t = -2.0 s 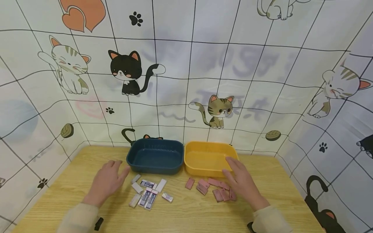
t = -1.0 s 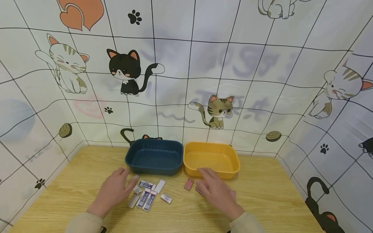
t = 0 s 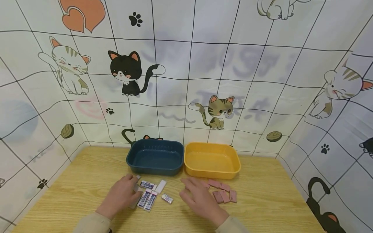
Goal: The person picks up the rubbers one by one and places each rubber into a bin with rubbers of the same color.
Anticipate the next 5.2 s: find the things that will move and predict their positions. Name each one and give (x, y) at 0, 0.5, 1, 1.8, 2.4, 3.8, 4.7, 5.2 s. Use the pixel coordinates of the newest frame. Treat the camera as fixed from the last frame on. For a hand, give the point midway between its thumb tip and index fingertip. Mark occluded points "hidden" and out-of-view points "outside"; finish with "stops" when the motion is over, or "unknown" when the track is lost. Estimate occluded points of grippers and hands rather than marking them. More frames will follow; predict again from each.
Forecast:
small white eraser: (136, 188) hidden hidden (139, 174) hidden hidden hidden hidden
left hand: (141, 187) (142, 186) (141, 185) (143, 171) (146, 163) (147, 162) (154, 162) (159, 167)
right hand: (183, 186) (181, 186) (181, 187) (180, 188) (181, 187) (180, 188) (188, 186) (196, 184)

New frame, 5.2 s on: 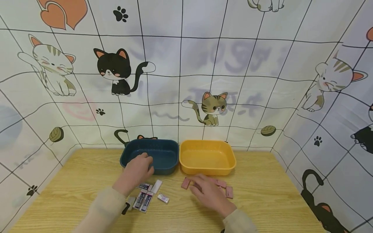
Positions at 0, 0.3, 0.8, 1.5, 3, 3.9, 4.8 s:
pink eraser: (186, 183) (186, 183) (186, 183) (184, 184) (189, 175) (190, 160) (188, 164)
left hand: (154, 167) (158, 172) (167, 178) (173, 182) (177, 180) (180, 185) (178, 186)
right hand: (191, 182) (194, 183) (191, 184) (188, 188) (190, 178) (191, 162) (189, 163)

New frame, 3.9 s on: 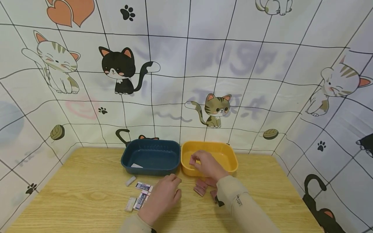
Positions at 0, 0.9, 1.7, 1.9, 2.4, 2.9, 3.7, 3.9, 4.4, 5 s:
long white eraser: (160, 186) (160, 186) (160, 186) (160, 186) (160, 186) (159, 188) (160, 187) (159, 188) (158, 185) (155, 173)
left hand: (182, 187) (180, 187) (172, 186) (170, 185) (164, 187) (162, 188) (162, 189) (162, 188) (162, 185) (159, 173)
right hand: (193, 163) (191, 165) (189, 163) (190, 164) (191, 172) (187, 183) (179, 194) (178, 195) (175, 194) (174, 192)

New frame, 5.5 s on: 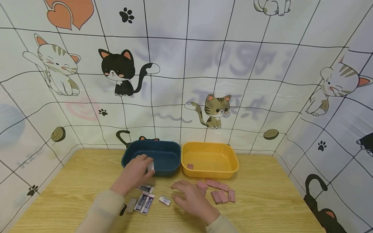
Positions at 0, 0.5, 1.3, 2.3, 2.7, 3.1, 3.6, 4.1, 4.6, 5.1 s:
left hand: (155, 167) (156, 162) (149, 160) (157, 163) (164, 167) (170, 174) (177, 182) (182, 188) (184, 191) (185, 192)
right hand: (174, 193) (174, 193) (175, 194) (188, 188) (196, 185) (199, 188) (201, 186) (204, 186) stops

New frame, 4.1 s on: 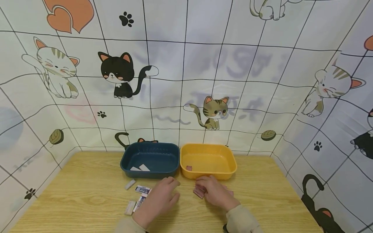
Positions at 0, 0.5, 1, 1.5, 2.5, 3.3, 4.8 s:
pink eraser: (200, 188) (202, 187) (204, 186) (203, 182) (201, 167) (198, 168) hidden
left hand: (181, 189) (183, 192) (184, 193) (186, 193) (190, 193) (190, 195) (170, 192)
right hand: (203, 187) (205, 188) (205, 189) (203, 184) (201, 169) (199, 166) (195, 172)

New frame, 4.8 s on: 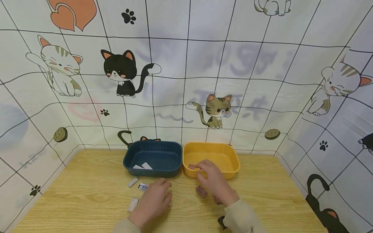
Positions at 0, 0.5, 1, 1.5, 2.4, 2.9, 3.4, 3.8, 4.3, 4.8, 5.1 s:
white eraser with blue label: (144, 187) (144, 187) (144, 187) (152, 189) (152, 187) (154, 179) (157, 170) (159, 163) stops
left hand: (173, 191) (160, 188) (154, 187) (154, 187) (153, 185) (156, 177) (158, 169) (161, 163) stops
right hand: (197, 171) (194, 177) (190, 183) (188, 186) (185, 189) (186, 189) (186, 188) (187, 187) (186, 189) (184, 191) (184, 192)

